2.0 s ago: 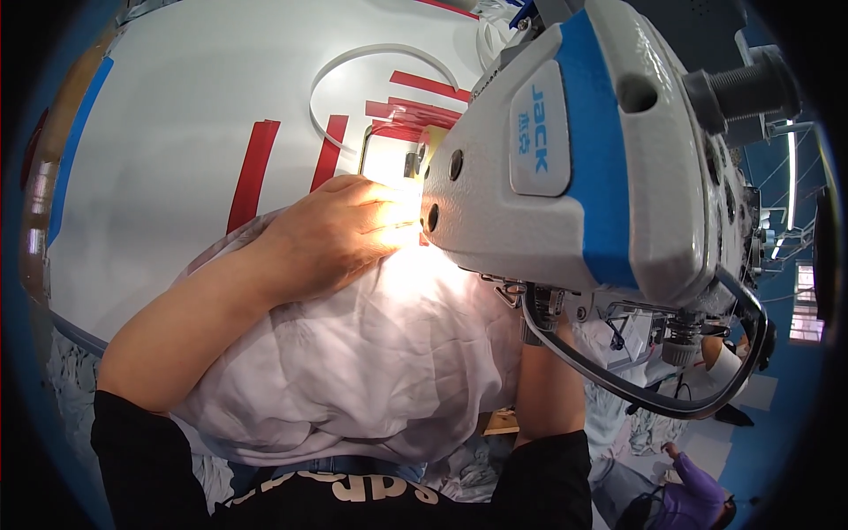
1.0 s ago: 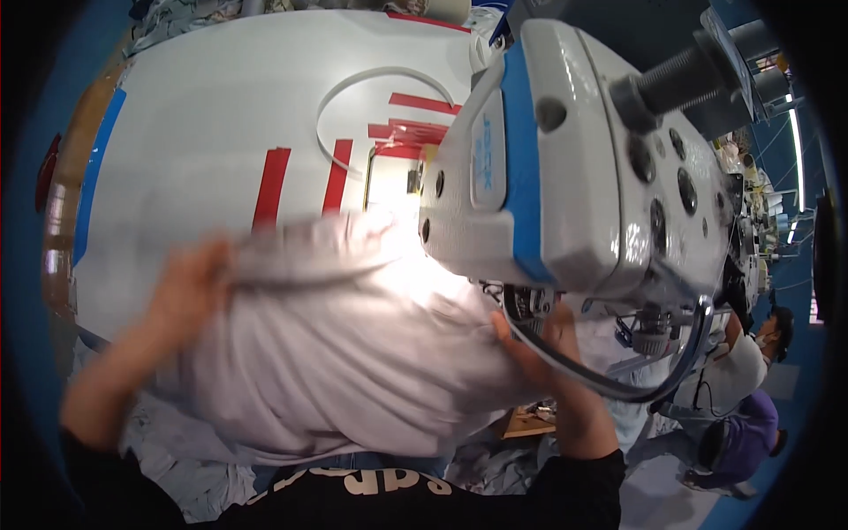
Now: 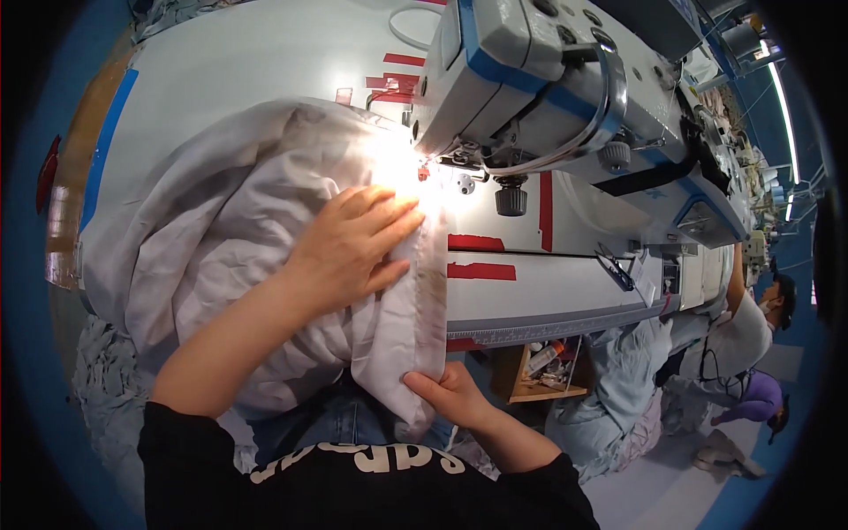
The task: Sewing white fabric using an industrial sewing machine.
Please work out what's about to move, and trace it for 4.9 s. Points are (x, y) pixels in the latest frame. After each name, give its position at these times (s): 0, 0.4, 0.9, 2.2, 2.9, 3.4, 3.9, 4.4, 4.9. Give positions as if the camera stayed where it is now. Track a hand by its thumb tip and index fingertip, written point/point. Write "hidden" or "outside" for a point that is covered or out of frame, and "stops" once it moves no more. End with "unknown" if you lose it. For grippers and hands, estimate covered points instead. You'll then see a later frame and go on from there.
large white fabric piece: (272, 252) (273, 242) (286, 256) (274, 259) (299, 236) (305, 214) (290, 241) (292, 250) (296, 226)
left hand: (384, 270)/(398, 222) (375, 254)/(396, 218) (198, 281)/(172, 241) (391, 398)/(382, 395) (377, 113)/(372, 99) (382, 84)/(372, 74) (407, 89)/(400, 48) (299, 231)/(289, 164) (339, 142)/(324, 124)
right hand: (403, 376)/(393, 383) (408, 374)/(401, 380) (400, 371)/(391, 377) (421, 364)/(413, 342) (417, 371)/(406, 361) (420, 339)/(411, 335) (415, 310)/(403, 298) (412, 347)/(398, 335) (418, 335)/(403, 323)

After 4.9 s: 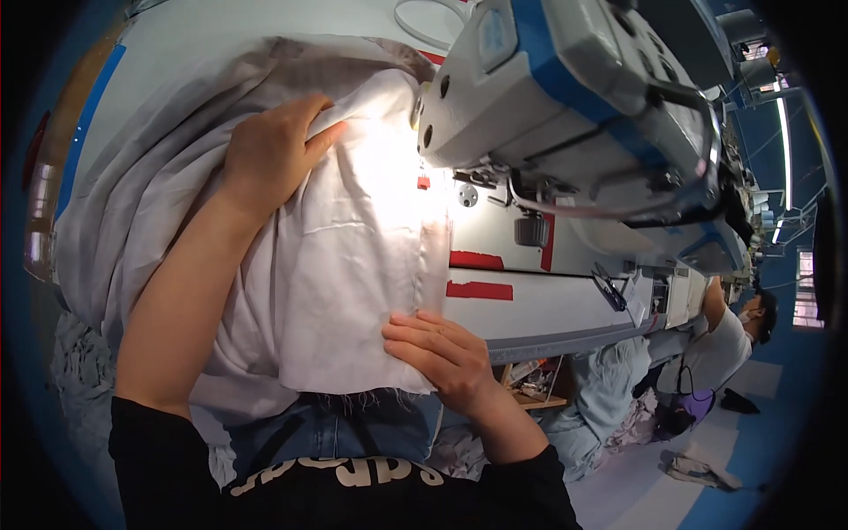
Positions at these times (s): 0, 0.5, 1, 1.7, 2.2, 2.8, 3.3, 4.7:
large white fabric piece: (278, 232) (280, 198) (256, 182) (253, 197) (252, 195) (247, 187) (245, 173) (241, 160)
left hand: (331, 139)/(316, 118) (337, 97)/(323, 82) (377, 398)/(373, 284) (353, 316)/(381, 296) (371, 324)/(390, 310) (384, 296)/(404, 265) (381, 264)/(406, 239) (367, 246)/(396, 229)
right hand: (407, 355)/(392, 343) (414, 326)/(398, 316) (410, 311)/(394, 287) (420, 323)/(439, 302) (419, 329)/(419, 318) (423, 325)/(429, 324) (428, 298)/(428, 296) (433, 260)/(431, 246)

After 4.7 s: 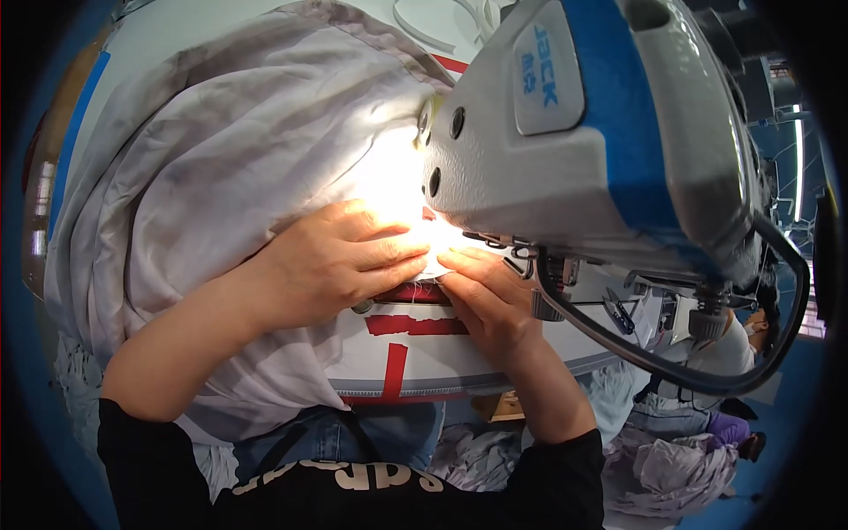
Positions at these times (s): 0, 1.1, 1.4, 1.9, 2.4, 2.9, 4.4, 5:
large white fabric piece: (238, 185) (243, 201) (250, 241) (245, 309) (281, 344) (305, 348) (330, 336) (342, 331)
short white fabric tie: hidden hidden hidden hidden hidden (612, 243) (472, 247) (446, 242)
left hand: (382, 285)/(414, 265) (406, 254)/(422, 221) (250, 257)/(234, 202) (281, 322)/(279, 239) (382, 368)/(425, 313) (375, 380)/(406, 334) (413, 268)/(432, 257) (396, 251)/(419, 236)
right hand: (451, 291)/(449, 279) (498, 272)/(494, 259) (453, 370)/(454, 361) (314, 476)/(301, 446) (350, 467)/(342, 446) (595, 226)/(601, 222) (492, 247)/(495, 241) (429, 315)/(455, 293)

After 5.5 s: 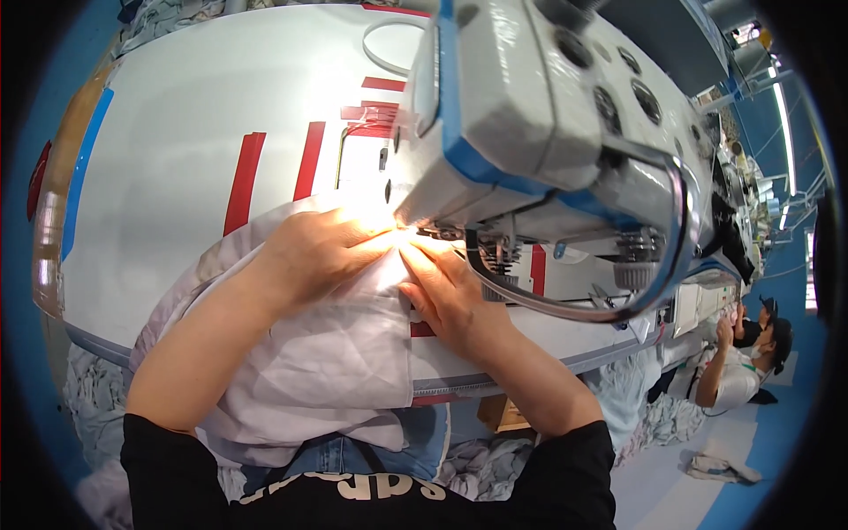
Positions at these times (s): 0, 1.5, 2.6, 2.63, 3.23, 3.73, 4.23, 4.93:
large white fabric piece: (298, 331) (282, 326) (272, 349) (271, 346) (290, 308) (309, 267) (256, 295) (251, 337)
short white fabric tie: (394, 237) (293, 243) (293, 243) (293, 243) (360, 139) (381, 83) hidden hidden
left hand: (364, 260)/(389, 243) (329, 382)/(344, 327) (384, 448)/(369, 447) (385, 452)/(372, 450) (350, 146)/(334, 132) (360, 95)/(345, 72) (156, 180)/(139, 180) (186, 211)/(178, 163)
right hand: (410, 291)/(406, 253) (381, 422)/(380, 403) (386, 462)/(377, 443) (398, 452)/(389, 432) (393, 438)/(377, 429) (404, 392)/(382, 383) (403, 376)/(382, 367) (324, 488)/(315, 467)

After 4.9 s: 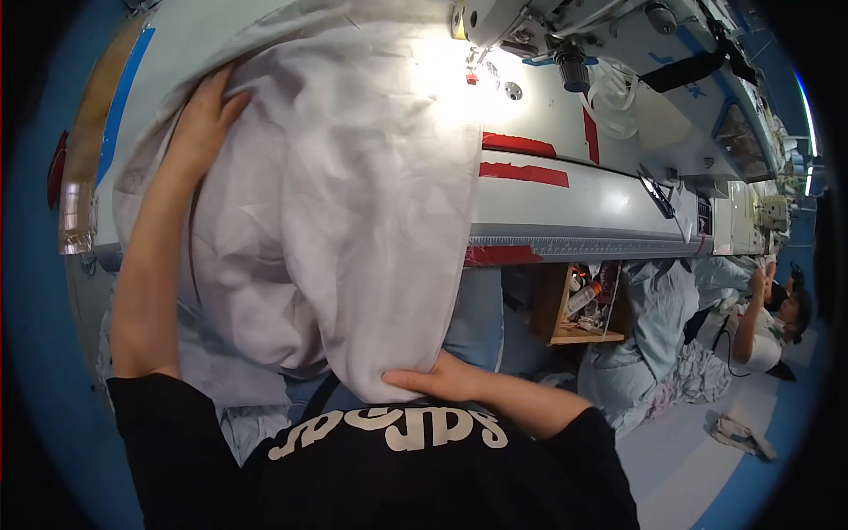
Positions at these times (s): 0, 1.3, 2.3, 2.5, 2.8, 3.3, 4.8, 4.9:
large white fabric piece: (318, 199) (330, 197) (373, 101) (361, 96) (354, 105) (295, 151) (286, 207) (373, 256)
left hand: (254, 87)/(245, 51) (451, 345)/(435, 339) outside outside outside (230, 58)/(218, 59) (199, 243)/(162, 186) (233, 199)/(206, 156)
right hand: (385, 387)/(373, 368) (479, 306)/(475, 279) (472, 264)/(457, 256) (477, 236)/(465, 229) (486, 210)/(473, 212) (496, 188)/(492, 177) (318, 396)/(300, 368) (403, 404)/(371, 375)

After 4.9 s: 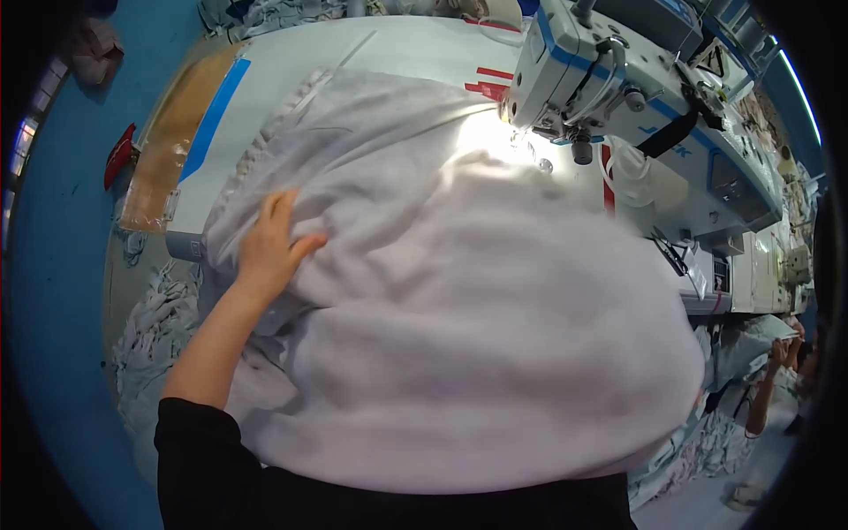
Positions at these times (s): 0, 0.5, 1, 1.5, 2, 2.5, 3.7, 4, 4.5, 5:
large white fabric piece: (424, 291) (383, 238) (379, 258) (379, 261) (376, 242) (410, 197) (417, 187) (404, 205) (400, 189) (382, 205)
left hand: (308, 229)/(291, 187) (395, 150)/(383, 104) (450, 371)/(437, 367) (455, 361)/(437, 367) (469, 386)/(457, 384) (473, 107)/(457, 100) (460, 59)/(443, 51) (349, 275)/(320, 219) (368, 84)/(357, 72) (325, 158)/(318, 130)
right hand: (432, 408)/(407, 386) (426, 403)/(419, 384) (427, 411)/(419, 412) (433, 414)/(433, 421) (494, 382)/(493, 363) (490, 352)/(475, 340) (518, 269)/(508, 270) (508, 269)/(501, 268) (371, 385)/(339, 346) (390, 443)/(384, 420)

